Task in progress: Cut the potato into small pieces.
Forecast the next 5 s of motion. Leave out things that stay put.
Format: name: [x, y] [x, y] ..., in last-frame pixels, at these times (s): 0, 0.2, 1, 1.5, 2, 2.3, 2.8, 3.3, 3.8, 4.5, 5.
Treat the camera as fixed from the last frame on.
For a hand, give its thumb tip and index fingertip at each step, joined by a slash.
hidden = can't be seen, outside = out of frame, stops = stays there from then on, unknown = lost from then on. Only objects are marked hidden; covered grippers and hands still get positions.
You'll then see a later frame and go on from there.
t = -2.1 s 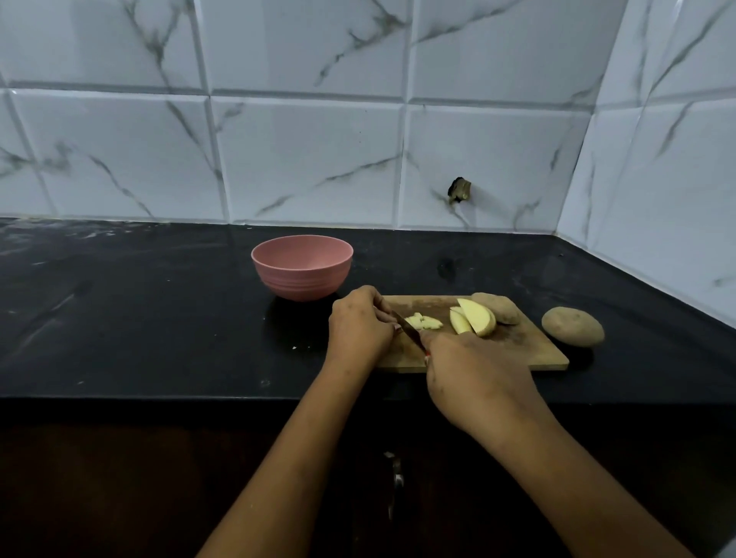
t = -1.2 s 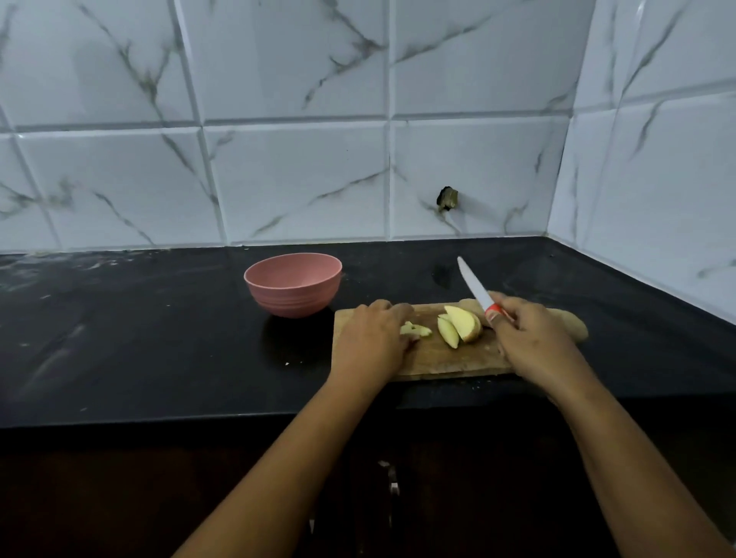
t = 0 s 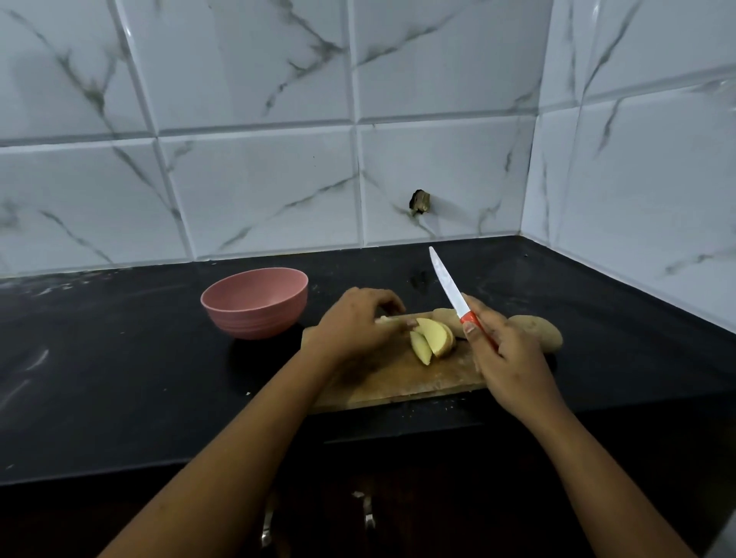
red-handled knife: [459, 304] [460, 305] [434, 334] [421, 368] [413, 362] [409, 362] [440, 360] [407, 370] [388, 364] [383, 367] [380, 369]
small potato slice: [420, 346] [418, 345] [399, 361] [404, 363] [402, 365] [396, 362] [389, 362] [381, 361] [375, 363] [366, 366] [360, 366]
left hand: [413, 319]/[405, 312] [429, 349]/[414, 324] [370, 345]/[386, 346] [407, 359]/[395, 341] [405, 357]/[394, 346] [402, 356]/[391, 341] [384, 357]/[383, 343] [378, 353]/[381, 346] [374, 354]/[374, 354] [367, 360]/[367, 363] [360, 359]/[368, 359]
right hand: [467, 319]/[459, 290] [467, 319]/[460, 288] [443, 346]/[430, 317] [431, 370]/[414, 336] [432, 377]/[411, 333] [425, 389]/[407, 343] [449, 362]/[430, 339] [413, 368]/[401, 336] [410, 391]/[389, 341] [399, 378]/[380, 344] [396, 373]/[375, 333]

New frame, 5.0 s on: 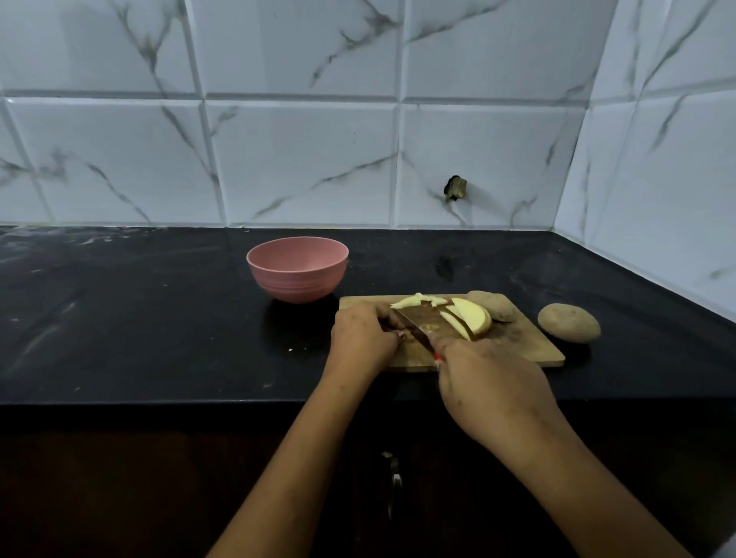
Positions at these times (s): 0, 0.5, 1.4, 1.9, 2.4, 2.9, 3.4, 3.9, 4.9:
red-handled knife: [422, 338] [435, 345] [428, 348] [471, 312] [506, 303] [505, 306] [508, 307] [462, 349] [432, 340]
thin curved potato strip: [455, 324] [455, 324] [455, 324] [455, 324] [455, 324] [455, 324] [455, 326] [418, 333] [412, 333]
left hand: [398, 330]/[408, 330] [403, 328]/[397, 330] [391, 326]/[397, 328] [440, 324]/[419, 299] [430, 314]/[435, 309] [432, 302]/[441, 302] [450, 311]/[461, 305] [412, 331]/[397, 332] [416, 329]/[405, 339]
right hand: [438, 344]/[419, 305] [448, 357]/[430, 315] [438, 352]/[424, 339] [479, 318]/[463, 306] [516, 314]/[505, 293] [513, 317]/[507, 294] [515, 319]/[507, 296] [470, 353]/[454, 318] [452, 355]/[431, 309]

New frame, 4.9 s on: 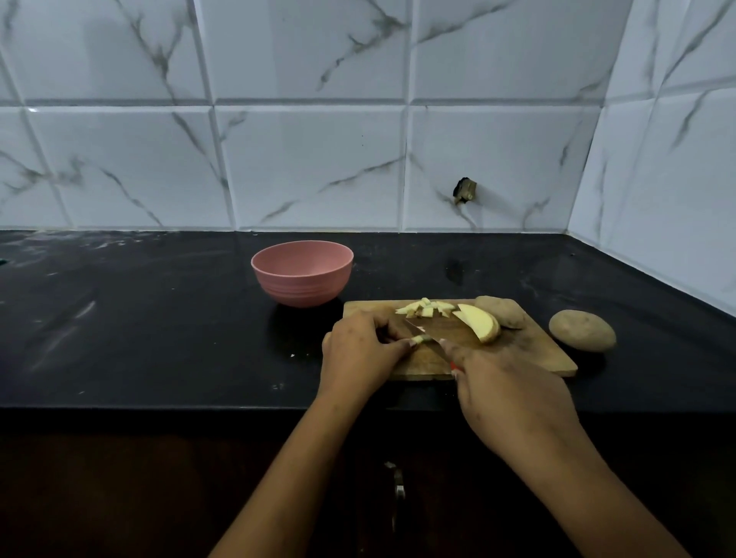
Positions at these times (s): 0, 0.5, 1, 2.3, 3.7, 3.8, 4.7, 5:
red-handled knife: [437, 347] [419, 341] [423, 351] [483, 306] [517, 296] [518, 298] [505, 298] [476, 320]
large potato slice: [477, 321] [477, 321] [477, 321] [477, 321] [470, 322] [470, 322] [411, 325] [416, 338]
left hand: [421, 336]/[408, 346] [408, 338]/[408, 342] [396, 342]/[401, 338] [436, 318]/[428, 295] [487, 338]/[487, 302] [484, 335]/[482, 308] [405, 325]/[406, 313] [420, 321]/[417, 325]
right hand: [458, 363]/[436, 315] [442, 368]/[420, 321] [439, 360]/[423, 313] [493, 320]/[479, 308] [515, 313]/[510, 317] [515, 313]/[510, 316] [502, 316]/[499, 315] [480, 334]/[471, 325]

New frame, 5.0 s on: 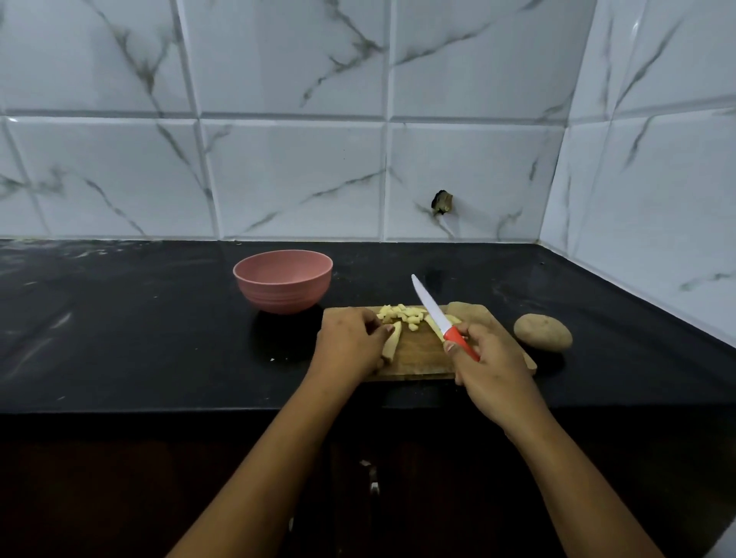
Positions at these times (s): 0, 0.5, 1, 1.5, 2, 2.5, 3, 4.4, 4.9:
red-handled knife: [444, 323] [415, 338] [406, 343] [409, 345] [417, 352] [427, 354] [395, 346] [448, 316] [423, 306]
potato stick: hidden hidden hidden hidden hidden [392, 335] [392, 335] [399, 340] [410, 334]
left hand: [393, 325]/[390, 329] [399, 349]/[390, 331] [400, 337]/[384, 319] [406, 341]/[388, 323] [406, 340]/[388, 327] [388, 335]/[374, 316] [385, 335]/[378, 327] [405, 344]/[378, 315] [380, 329]/[390, 320]
right hand: [446, 336]/[439, 328] [423, 348]/[414, 308] [423, 344]/[408, 309] [421, 343]/[400, 313] [439, 375]/[416, 326] [440, 357]/[418, 320] [409, 346]/[392, 311] [447, 331]/[449, 314] [429, 328]/[432, 302]

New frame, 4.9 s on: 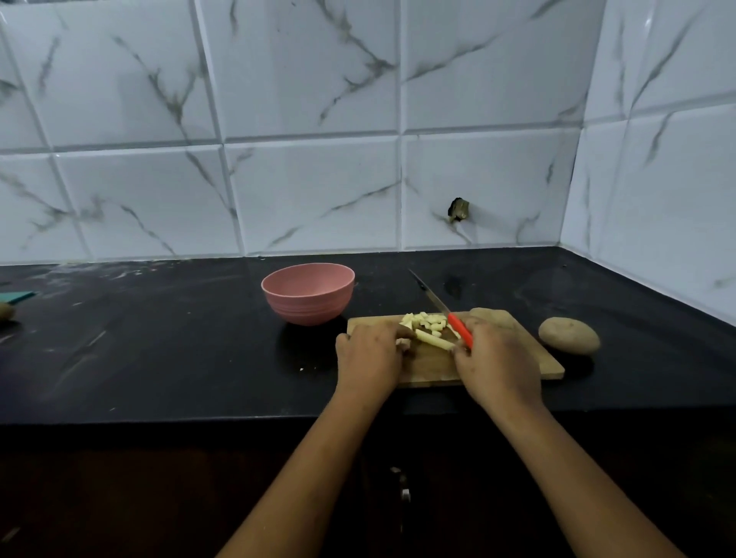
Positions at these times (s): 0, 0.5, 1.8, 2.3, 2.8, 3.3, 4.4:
red-handled knife: [446, 313] [434, 313] [455, 360] [447, 361] [435, 363] [425, 369] [486, 370]
potato stick: [435, 341] [422, 348] [434, 348] [429, 350] stops
left hand: [404, 337]/[413, 328] [390, 340]/[416, 329] [425, 343]/[419, 342] [416, 344]/[416, 335] [411, 349]/[410, 342] [401, 355]/[401, 351] [411, 345]/[413, 333]
right hand: [453, 334]/[455, 308] [440, 341]/[438, 307] [477, 369]/[454, 327] [469, 367]/[445, 333] [455, 374]/[435, 332] [446, 384]/[425, 342] [499, 364]/[479, 359]

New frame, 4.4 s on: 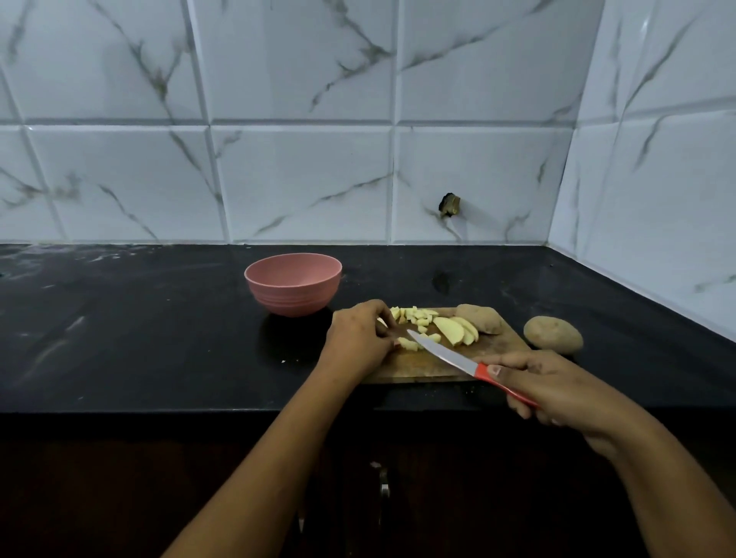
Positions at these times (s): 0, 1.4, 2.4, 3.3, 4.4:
red-handled knife: [470, 367] [453, 338] [442, 354] [419, 355] [407, 356]
potato stick: [390, 316] [389, 332] [403, 346] [400, 348] [391, 351]
left hand: [396, 340]/[398, 327] [373, 335]/[381, 338] [391, 347]/[390, 346] [394, 345]/[389, 344] [388, 351]/[380, 353]
right hand: [484, 361]/[464, 356] [467, 338]/[462, 331] [457, 363]/[440, 322] [445, 374]/[423, 326] [431, 372]/[412, 324]

